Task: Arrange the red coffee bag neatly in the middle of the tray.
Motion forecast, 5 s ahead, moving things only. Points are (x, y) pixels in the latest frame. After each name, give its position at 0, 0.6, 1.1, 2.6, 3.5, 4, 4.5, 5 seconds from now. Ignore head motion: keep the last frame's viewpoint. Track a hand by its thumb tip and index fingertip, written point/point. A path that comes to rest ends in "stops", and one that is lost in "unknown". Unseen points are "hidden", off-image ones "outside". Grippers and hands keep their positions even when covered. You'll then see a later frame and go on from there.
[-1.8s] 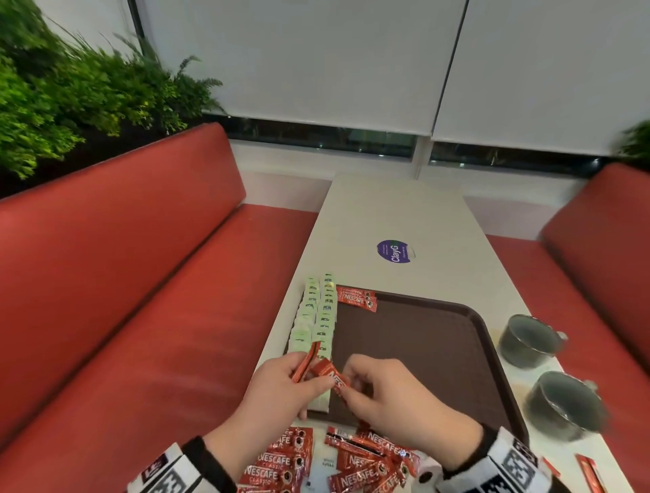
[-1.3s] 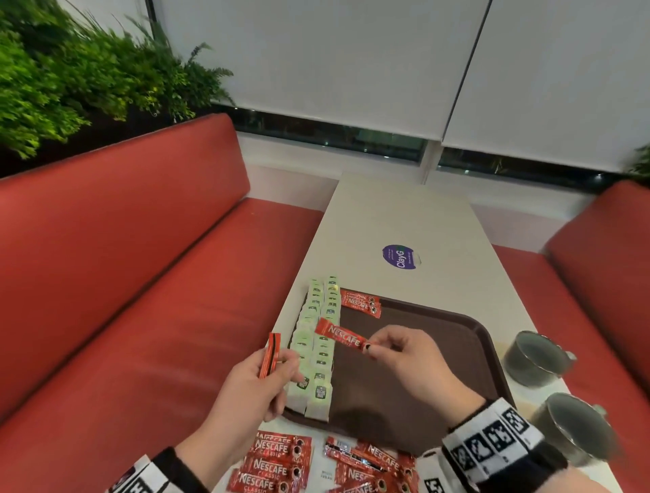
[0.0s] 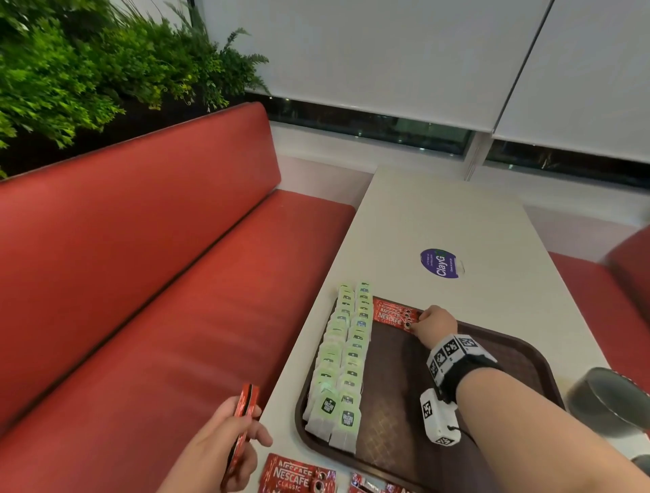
red Nescafe coffee sachet: (244, 422) (335, 417) (388, 471) (396, 323) stops
red Nescafe coffee sachet: hidden hidden hidden hidden outside (280, 480) (290, 478) (338, 457)
left hand: (259, 424)/(263, 419) (345, 440)/(355, 454) (352, 492)/(376, 468) (265, 455)/(270, 428) outside outside outside outside/(376, 448)
right hand: (416, 325)/(420, 323) (339, 425)/(339, 418) outside (411, 331)/(414, 328) outside outside/(299, 477) (308, 480)/(306, 472) (335, 465)/(329, 463)

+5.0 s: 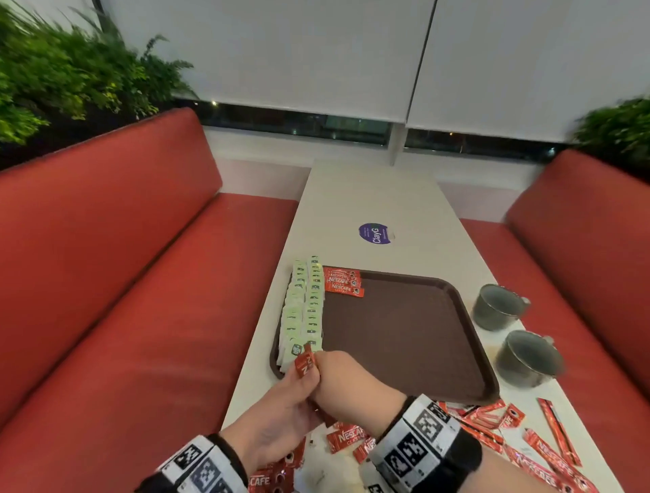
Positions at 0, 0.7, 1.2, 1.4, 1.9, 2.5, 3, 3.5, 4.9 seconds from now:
red Nescafe coffee sachet: (307, 363) (329, 372) (303, 352) (317, 329) (345, 293) stops
red Nescafe coffee sachet: hidden (324, 380) (293, 366) (281, 361) (249, 371) (242, 373) (267, 347) (307, 319) (343, 298)
red Nescafe coffee sachet: hidden hidden (283, 361) (275, 365) (246, 381) (239, 384) (263, 361) (298, 334) (236, 370)
left hand: (328, 372)/(334, 355) (326, 347)/(336, 341) (294, 336)/(302, 329) (284, 335)/(290, 343) (258, 345)/(265, 355) (251, 347)/(258, 357) (267, 328)/(276, 328) (299, 306)/(315, 306) (239, 339)/(249, 339)
right hand: (306, 373)/(302, 378) (335, 371)/(339, 366) (317, 372)/(322, 371) (339, 343)/(338, 344) (364, 293)/(362, 292) (359, 292)/(360, 289) (339, 296)/(341, 295) (305, 347)/(326, 362) (359, 301)/(361, 303)

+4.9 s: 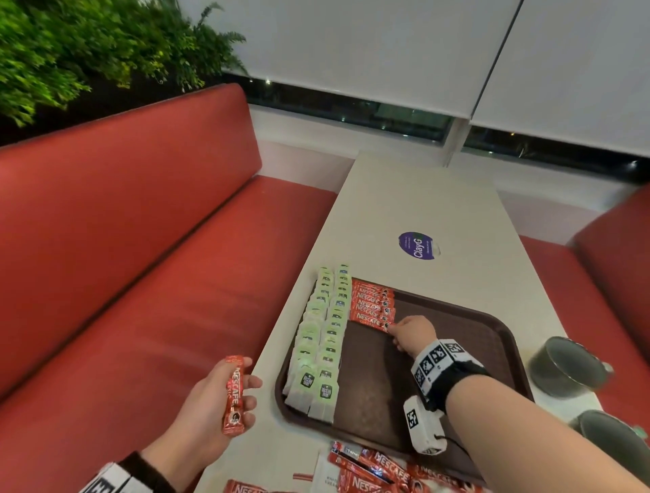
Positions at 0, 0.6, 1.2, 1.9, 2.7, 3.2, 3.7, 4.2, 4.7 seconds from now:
red Nescafe coffee sachet: (235, 394) (253, 387) (326, 419) (382, 391) (380, 343) (369, 327) stops
left hand: (242, 361)/(254, 361) (262, 359)/(272, 365) (340, 405)/(355, 414) (368, 415)/(368, 417) (302, 385)/(306, 382) (222, 402)/(228, 400) (211, 406)/(217, 403) (274, 461)/(278, 457) outside
right hand: (389, 327)/(391, 332) (383, 318)/(387, 327) (348, 385)/(347, 377) (372, 400)/(372, 411) (401, 355)/(402, 357) (384, 329)/(389, 331) (402, 322)/(408, 329) outside outside

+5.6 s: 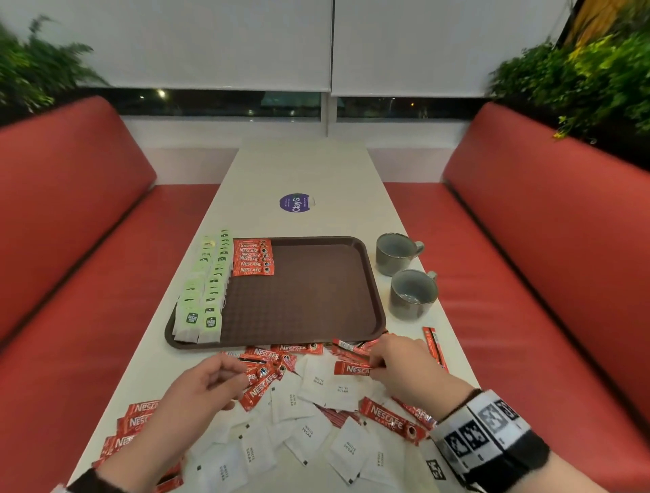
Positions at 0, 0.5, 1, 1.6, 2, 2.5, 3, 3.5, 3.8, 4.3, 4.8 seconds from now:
red Nescafe coffee sachet: (357, 369) (325, 393) (324, 362) (260, 379) (253, 284) (252, 276) stops
red Nescafe coffee sachet: (353, 350) (312, 393) (276, 376) (245, 365) (162, 364) (86, 380) (103, 368) (145, 336) (202, 306) (258, 277) (256, 285)
left hand: (244, 379)/(246, 375) (319, 384)/(323, 395) (268, 367)/(289, 366) (233, 383)/(221, 409) (150, 381)/(154, 364) (60, 414)/(66, 397) (83, 394)/(87, 381) (135, 343)/(134, 330) (140, 340)/(136, 314) (75, 398)/(72, 378) (49, 419)/(46, 401)
right hand: (372, 367)/(371, 378) (350, 372)/(346, 373) (343, 368)/(335, 376) (281, 382)/(285, 380) (278, 289)/(278, 290) (269, 274)/(268, 276) (269, 272)/(273, 276) (164, 315)/(162, 309) (220, 299)/(218, 301) (272, 275)/(270, 276) (266, 278)/(270, 282)

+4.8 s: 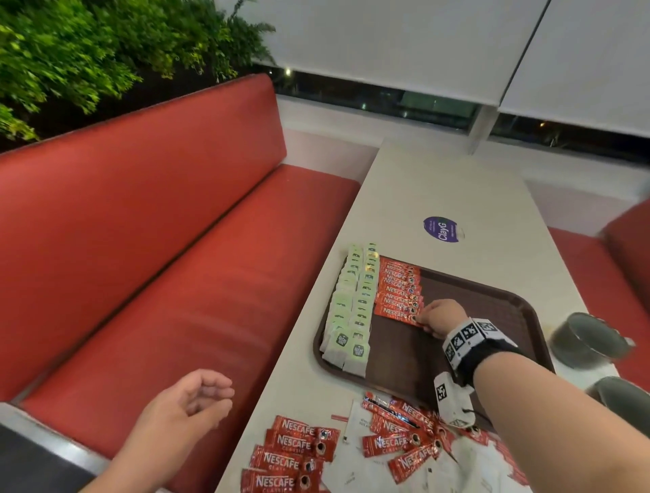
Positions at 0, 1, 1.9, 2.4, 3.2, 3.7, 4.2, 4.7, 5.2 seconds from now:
bunch of red Nescafe sachets: (396, 412) (372, 428) (380, 418) (367, 401) (360, 401) (419, 425) (435, 410) (382, 397) (317, 367)
left hand: (223, 412)/(226, 394) (311, 451)/(317, 439) (409, 436)/(403, 419) (379, 432)/(382, 436) (374, 441)/(378, 443) outside/(456, 468) (497, 487)/(487, 467) (409, 434)/(407, 455) (347, 372)/(356, 375)
right hand: (417, 316)/(419, 322) (409, 439)/(400, 416) (423, 437)/(404, 437) (424, 446)/(414, 433) (425, 442)/(413, 446) (436, 433)/(454, 443) (463, 441)/(461, 431) (379, 416)/(376, 370) (367, 400)/(369, 401)

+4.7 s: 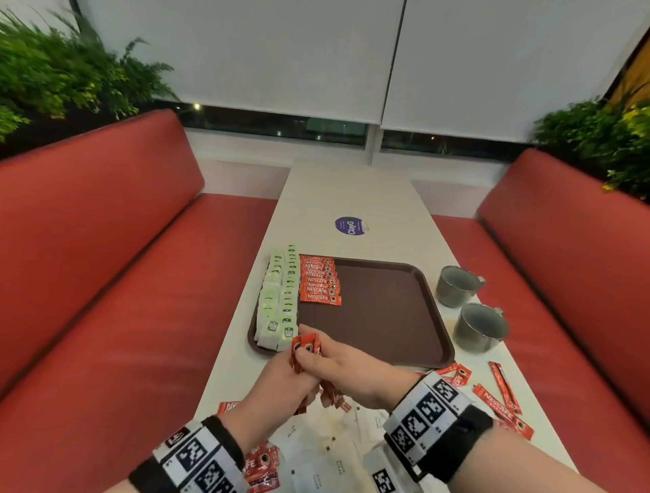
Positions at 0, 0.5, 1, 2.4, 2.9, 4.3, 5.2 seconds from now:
red Nescafe coffee sachet: hidden (274, 334) (310, 353) (317, 302) (316, 296) (316, 296) hidden
red Nescafe coffee sachet: hidden hidden (280, 365) (250, 364) (264, 337) (321, 306) hidden
bunch of red Nescafe sachets: (307, 356) (244, 347) (266, 347) (224, 361) (238, 343) (239, 366) (267, 363)
left hand: (322, 364)/(320, 376) (269, 334)/(278, 335) (290, 337)/(292, 332) (244, 358)/(243, 359) (261, 332)/(270, 332) (250, 360)/(259, 351) (281, 348)/(288, 346)
right hand: (292, 351)/(292, 328) (290, 354)/(292, 354) (332, 371)/(334, 375) (331, 305)/(338, 308) (294, 317)/(298, 320) (337, 306)/(339, 312) (280, 323)/(282, 320)

